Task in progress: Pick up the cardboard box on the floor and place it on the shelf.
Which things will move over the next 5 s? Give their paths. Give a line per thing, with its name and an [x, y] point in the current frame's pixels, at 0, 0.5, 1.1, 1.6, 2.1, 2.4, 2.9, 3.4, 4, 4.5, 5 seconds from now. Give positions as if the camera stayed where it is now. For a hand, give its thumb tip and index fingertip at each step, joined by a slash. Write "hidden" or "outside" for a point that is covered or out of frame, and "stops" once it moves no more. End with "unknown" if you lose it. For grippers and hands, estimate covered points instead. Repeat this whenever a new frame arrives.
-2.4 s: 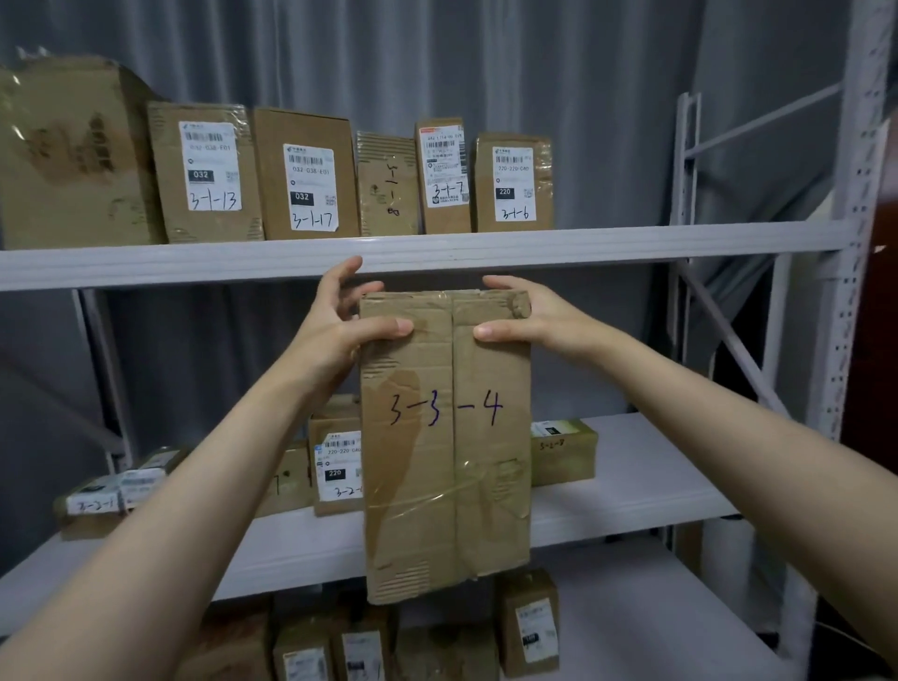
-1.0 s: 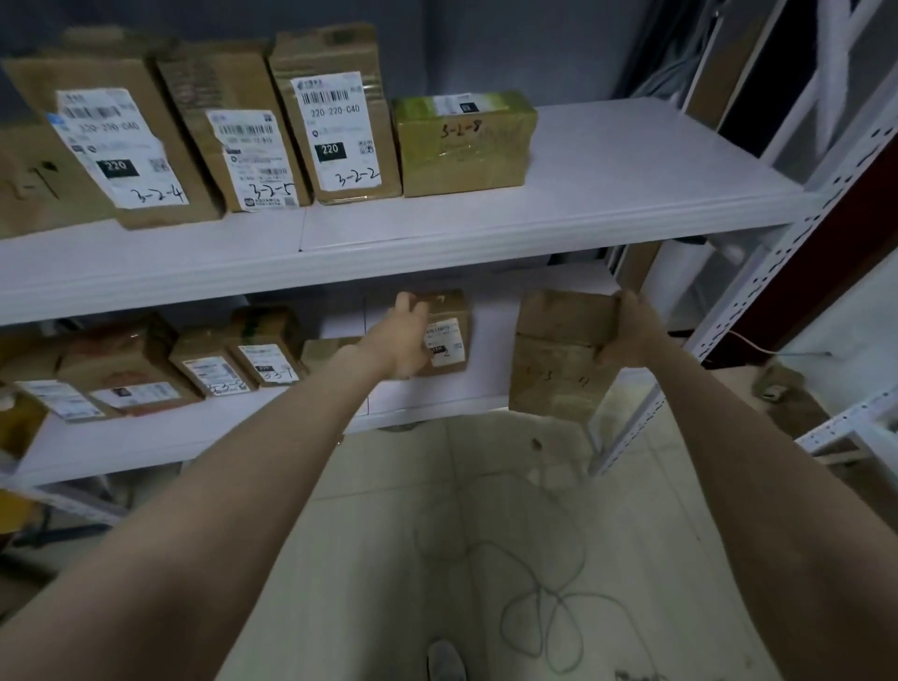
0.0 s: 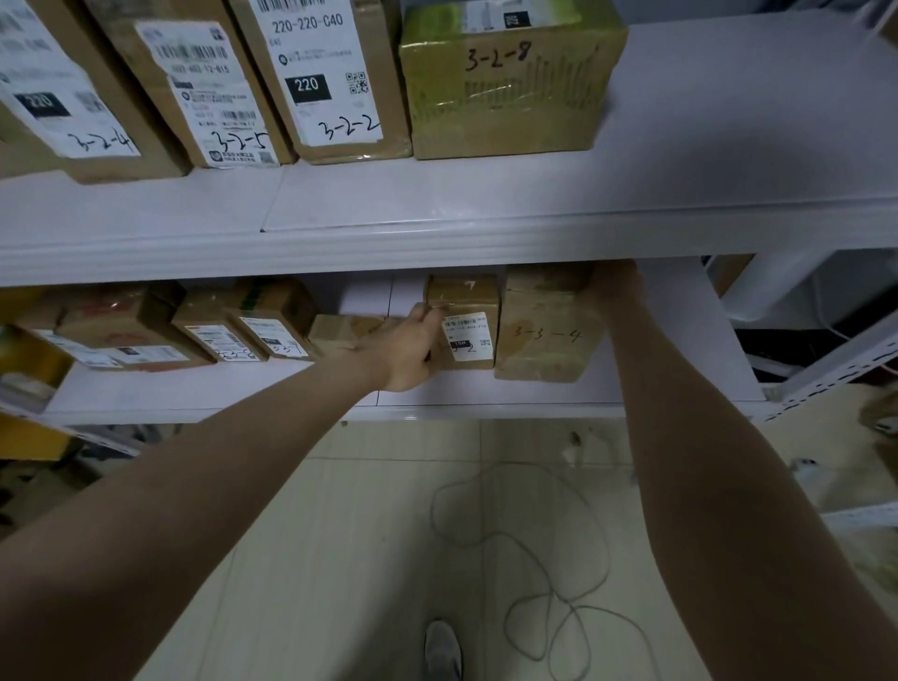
left hand: [433, 363]/[433, 327] [435, 360]/[439, 310] [419, 370]/[418, 325] [359, 443]/[363, 401] outside outside outside outside outside outside outside

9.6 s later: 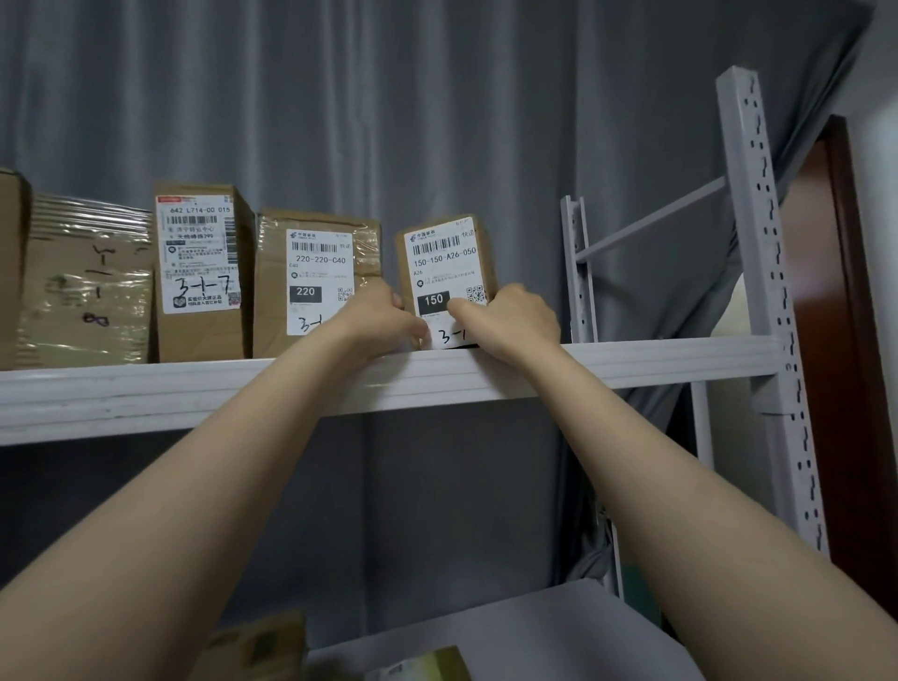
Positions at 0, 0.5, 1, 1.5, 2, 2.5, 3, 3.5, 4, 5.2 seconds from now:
small cardboard box labeled 3-1-3: [446, 282] [460, 288] [451, 294] [439, 297] [428, 297] [424, 298] [425, 299] [419, 300] [425, 302] hidden
left hand: [429, 343]/[413, 328] [442, 342]/[439, 324] [446, 337]/[444, 332] [448, 328]/[454, 337] [442, 331]/[434, 328] [424, 320]/[427, 326] [432, 309]/[434, 321] [404, 313]/[417, 319] [410, 286]/[408, 302] unknown
right hand: [459, 301]/[492, 306] [468, 312]/[472, 317] [469, 331]/[466, 324] [460, 339]/[459, 339] [458, 340]/[470, 337] [456, 340]/[467, 336] [454, 339]/[464, 331] [465, 332]/[462, 332] [473, 277]/[457, 270] unknown

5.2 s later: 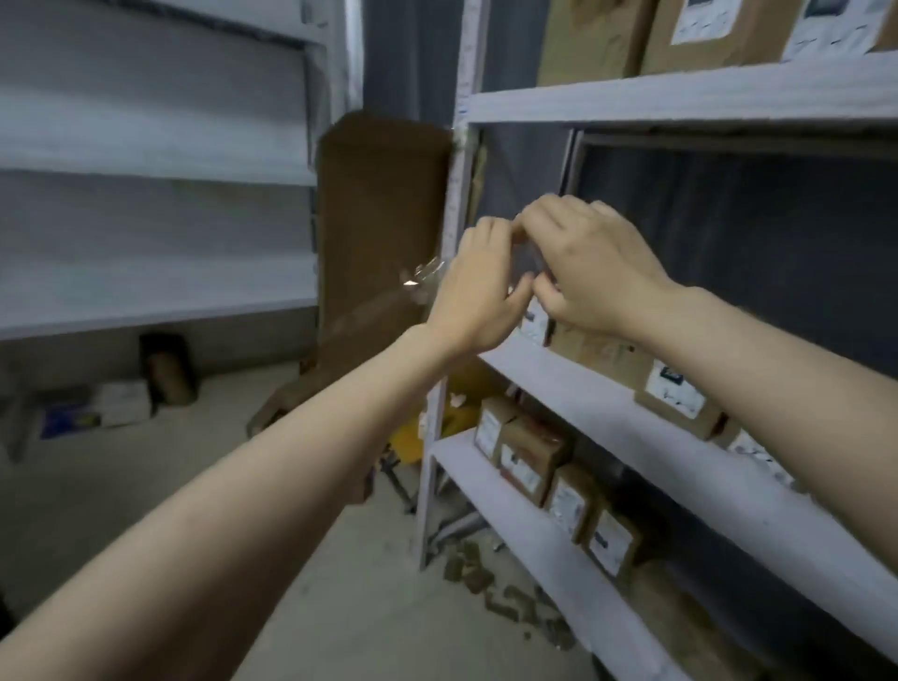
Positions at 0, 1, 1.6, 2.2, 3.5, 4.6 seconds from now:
printed cardboard box labeled 3-2-11: hidden outside outside outside [193, 662] outside
left hand: [529, 265]/[521, 242] outside outside outside outside outside
right hand: [542, 275]/[526, 238] outside outside outside outside outside

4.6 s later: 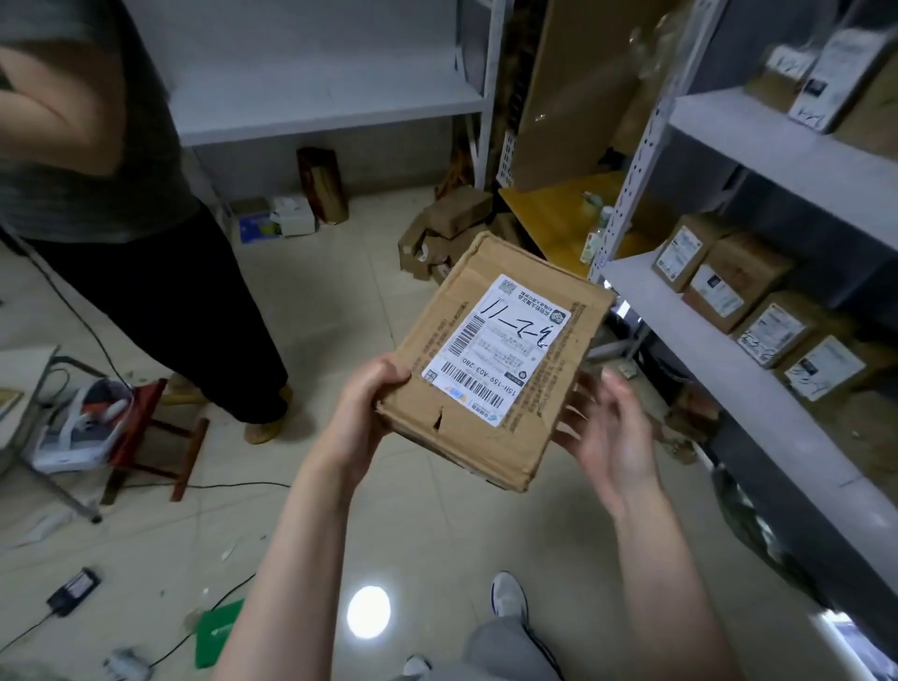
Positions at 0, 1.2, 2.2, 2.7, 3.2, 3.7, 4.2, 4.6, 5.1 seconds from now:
printed cardboard box labeled 3-2-11: [494, 359] [799, 291] outside outside hidden hidden hidden hidden hidden
left hand: [409, 376]/[421, 376] [675, 328]/[608, 314] outside outside outside outside outside outside outside
right hand: [592, 365]/[556, 373] [742, 373]/[763, 352] outside outside unknown

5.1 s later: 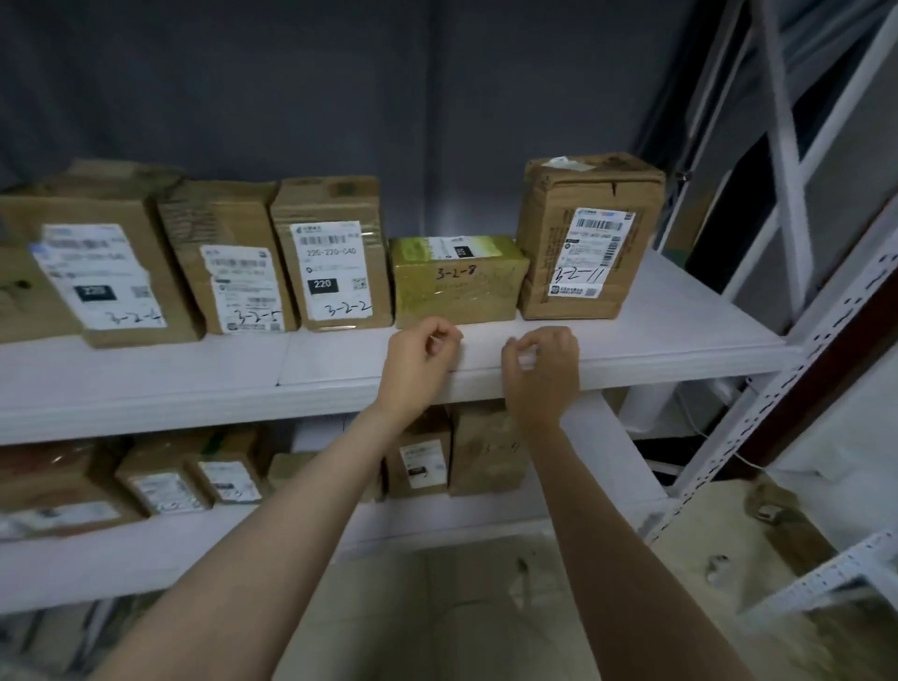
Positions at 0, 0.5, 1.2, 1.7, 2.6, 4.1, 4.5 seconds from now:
left hand: [454, 335]/[461, 340] [143, 510]/[138, 489] unknown
right hand: [514, 342]/[520, 348] [194, 507]/[211, 509] unknown

